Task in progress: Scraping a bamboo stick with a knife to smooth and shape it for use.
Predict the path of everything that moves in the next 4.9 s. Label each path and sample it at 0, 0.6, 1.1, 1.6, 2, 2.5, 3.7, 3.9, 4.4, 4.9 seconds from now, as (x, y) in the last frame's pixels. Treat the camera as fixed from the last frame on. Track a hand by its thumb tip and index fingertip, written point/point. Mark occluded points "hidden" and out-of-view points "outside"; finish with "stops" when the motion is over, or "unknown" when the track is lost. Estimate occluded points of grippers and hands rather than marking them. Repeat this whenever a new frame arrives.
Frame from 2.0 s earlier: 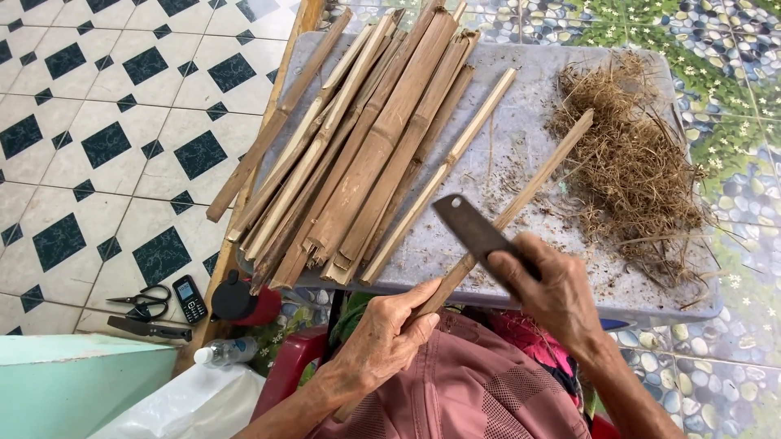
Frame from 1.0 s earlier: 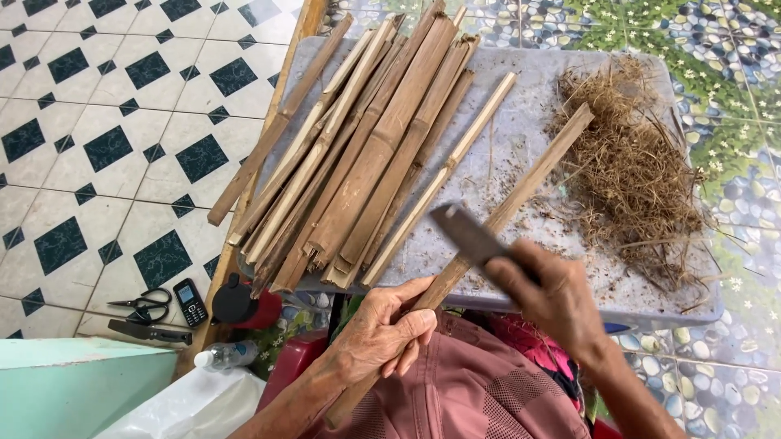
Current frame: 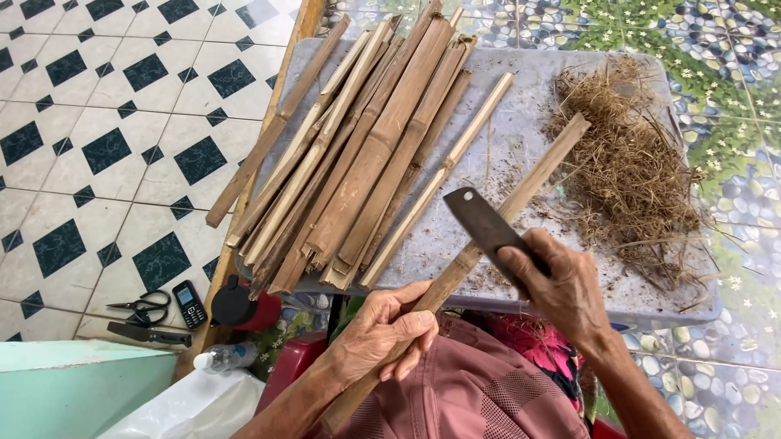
dark-bladed knife with wooden handle: (494, 235) (507, 213) (519, 206) (518, 207) (498, 229) (477, 242) (512, 213) (493, 223) stops
left hand: (435, 318)/(456, 299) (432, 313)/(455, 285) (431, 313)/(454, 287) (438, 315)/(457, 302) (439, 319)/(456, 298) (440, 313)/(447, 321) (440, 319)/(455, 283) (437, 316)/(439, 272) stops
right hand: (515, 249)/(522, 261) (516, 247)/(517, 253) (518, 247)/(520, 246) (523, 243)/(522, 251) (520, 247)/(527, 253) (504, 256)/(506, 264) (523, 244)/(526, 253) (511, 249)/(515, 259) (518, 244)/(525, 250) (513, 244)/(521, 255)

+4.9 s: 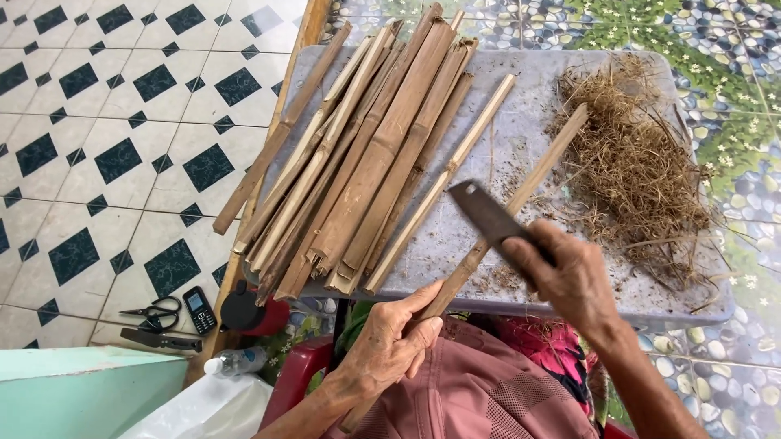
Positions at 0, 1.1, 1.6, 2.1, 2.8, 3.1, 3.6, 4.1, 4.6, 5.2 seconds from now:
dark-bladed knife with wooden handle: (497, 226) (561, 217) (557, 248) (546, 220) (535, 255) (513, 273) (514, 262) (497, 272) (510, 258) (509, 254)
split bamboo stick: (470, 262) (475, 272) (448, 265) (431, 238) (470, 298) (468, 298) (465, 299) (462, 297) stops
left hand: (439, 321)/(443, 276) (450, 327)/(465, 290) (422, 316)/(440, 280) (415, 301)/(425, 258) (443, 344)/(467, 308) (443, 343)/(467, 308) (443, 342)/(466, 305) (442, 338)/(464, 302) (440, 336)/(460, 299) (438, 335)/(455, 298)
right hand: (516, 246)/(525, 257) (563, 242)/(565, 239) (562, 285)/(559, 278) (554, 235)/(571, 241) (547, 270)/(562, 286) (527, 284)/(540, 294) (525, 279)/(542, 288) (511, 289)/(520, 297) (517, 280)/(524, 287) (516, 276)/(526, 285)

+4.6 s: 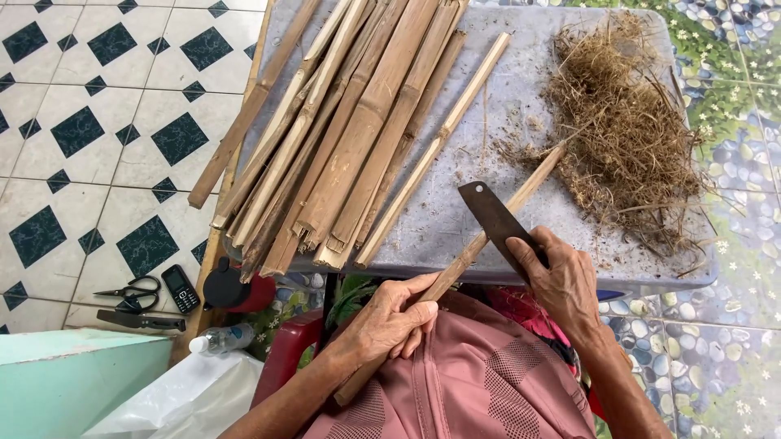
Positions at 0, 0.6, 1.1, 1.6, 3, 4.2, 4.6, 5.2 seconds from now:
dark-bladed knife with wooden handle: (504, 228) (503, 224) (482, 242) (499, 226) (519, 221) (509, 223) (498, 232) (503, 239)
split bamboo stick: (458, 267) (459, 263) (454, 263) (454, 261) (455, 265) (452, 264) (449, 260) (439, 257)
left hand: (435, 308)/(454, 270) (433, 307)/(450, 269) (434, 305)/(446, 266) (432, 302)/(452, 264) (438, 303)/(451, 269) (432, 296)/(455, 275) (428, 294)/(452, 277) (416, 288)/(442, 275)
right hand: (511, 249)/(517, 256) (510, 246)/(519, 255) (499, 256)/(512, 261) (506, 246)/(516, 256) (515, 250)/(530, 241) (515, 247)/(514, 250) (506, 255)/(504, 259) (503, 263)/(500, 255)

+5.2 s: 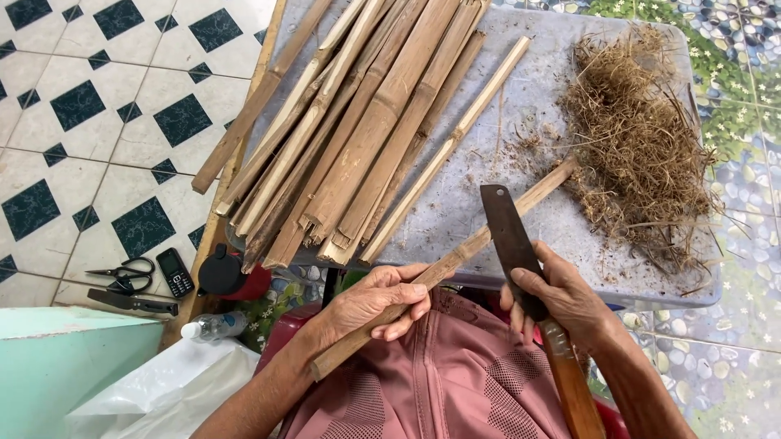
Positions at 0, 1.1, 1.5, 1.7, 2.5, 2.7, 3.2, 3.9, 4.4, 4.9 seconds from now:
dark-bladed knife with wooden handle: (515, 248) (502, 248) (495, 249) (491, 251) (504, 245) (479, 261) (484, 257) (466, 273) (489, 250) (503, 238)
split bamboo stick: (450, 262) (440, 258) stops
left hand: (426, 291)/(452, 280) (414, 282)/(439, 274) (415, 281)/(437, 276) (414, 281)/(435, 276) (411, 279)/(430, 279) (410, 279)/(438, 266) (411, 276)/(428, 275) (417, 280)/(437, 276) (414, 285)/(441, 262) (420, 282)/(435, 275)
right hand: (514, 272)/(511, 264) (504, 272)/(496, 269) (495, 274)/(493, 275) (494, 274)/(485, 271) (502, 276)/(486, 257) (486, 287)/(479, 288) (488, 285)/(475, 269) (475, 293)/(459, 275) (494, 274)/(482, 271) (499, 267)/(485, 250)

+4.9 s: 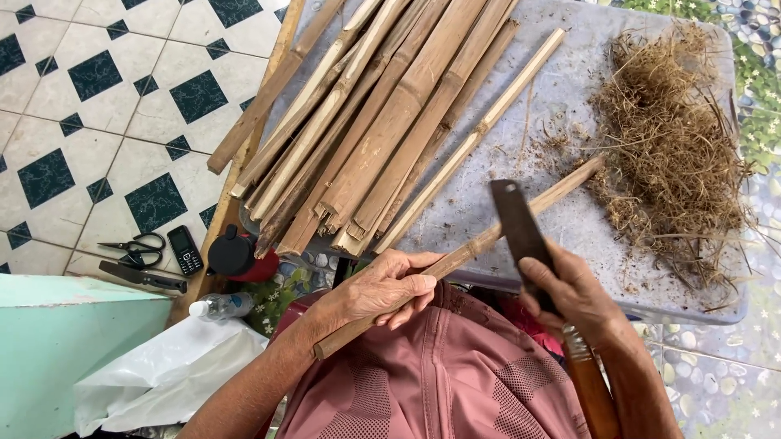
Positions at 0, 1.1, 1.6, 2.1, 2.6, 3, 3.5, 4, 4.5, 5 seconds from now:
dark-bladed knife with wooden handle: (525, 240) (521, 234) (563, 276) (537, 247) (520, 271) (534, 251) (503, 267) (526, 248) (503, 262) (530, 240)
left hand: (438, 281)/(453, 274) (444, 294)/(461, 260) (442, 291)/(463, 265) (443, 289)/(463, 261) (436, 282)/(462, 264) (435, 282)/(461, 261) (436, 285)/(462, 261) (436, 288)/(462, 260) (437, 287)/(454, 262) (440, 287)/(455, 260)
right hand: (518, 271)/(503, 251) (518, 249)/(514, 256) (559, 299)/(560, 312) (543, 284)/(541, 238) (533, 290)/(530, 292) (535, 283)/(516, 271) (517, 292)/(504, 295) (522, 278)/(509, 269) (511, 289)/(499, 288) (523, 265)/(511, 269)

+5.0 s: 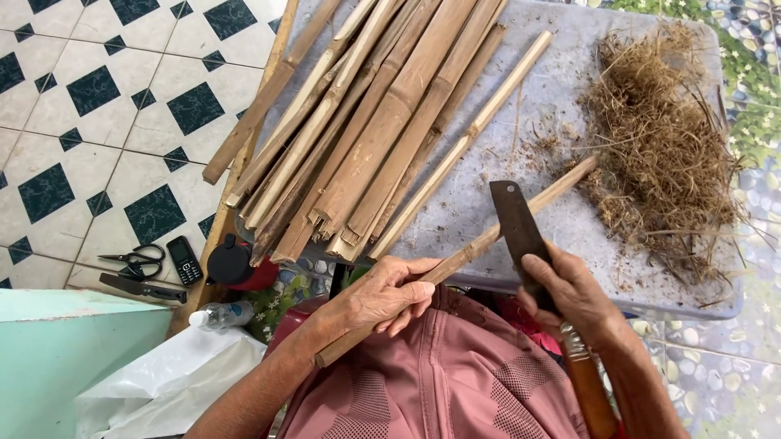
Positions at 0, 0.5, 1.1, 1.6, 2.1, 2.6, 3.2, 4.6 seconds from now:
dark-bladed knife with wooden handle: (524, 239) (500, 251) (504, 245) (497, 254) (502, 258) (522, 234) (511, 243) (518, 244)
right hand: (517, 264)/(506, 269) (509, 270)/(495, 271) (504, 279)/(486, 275) (514, 266)/(500, 265) (521, 263)/(507, 271) (516, 263)/(499, 262) (512, 278)/(501, 279) (518, 274)/(497, 263)

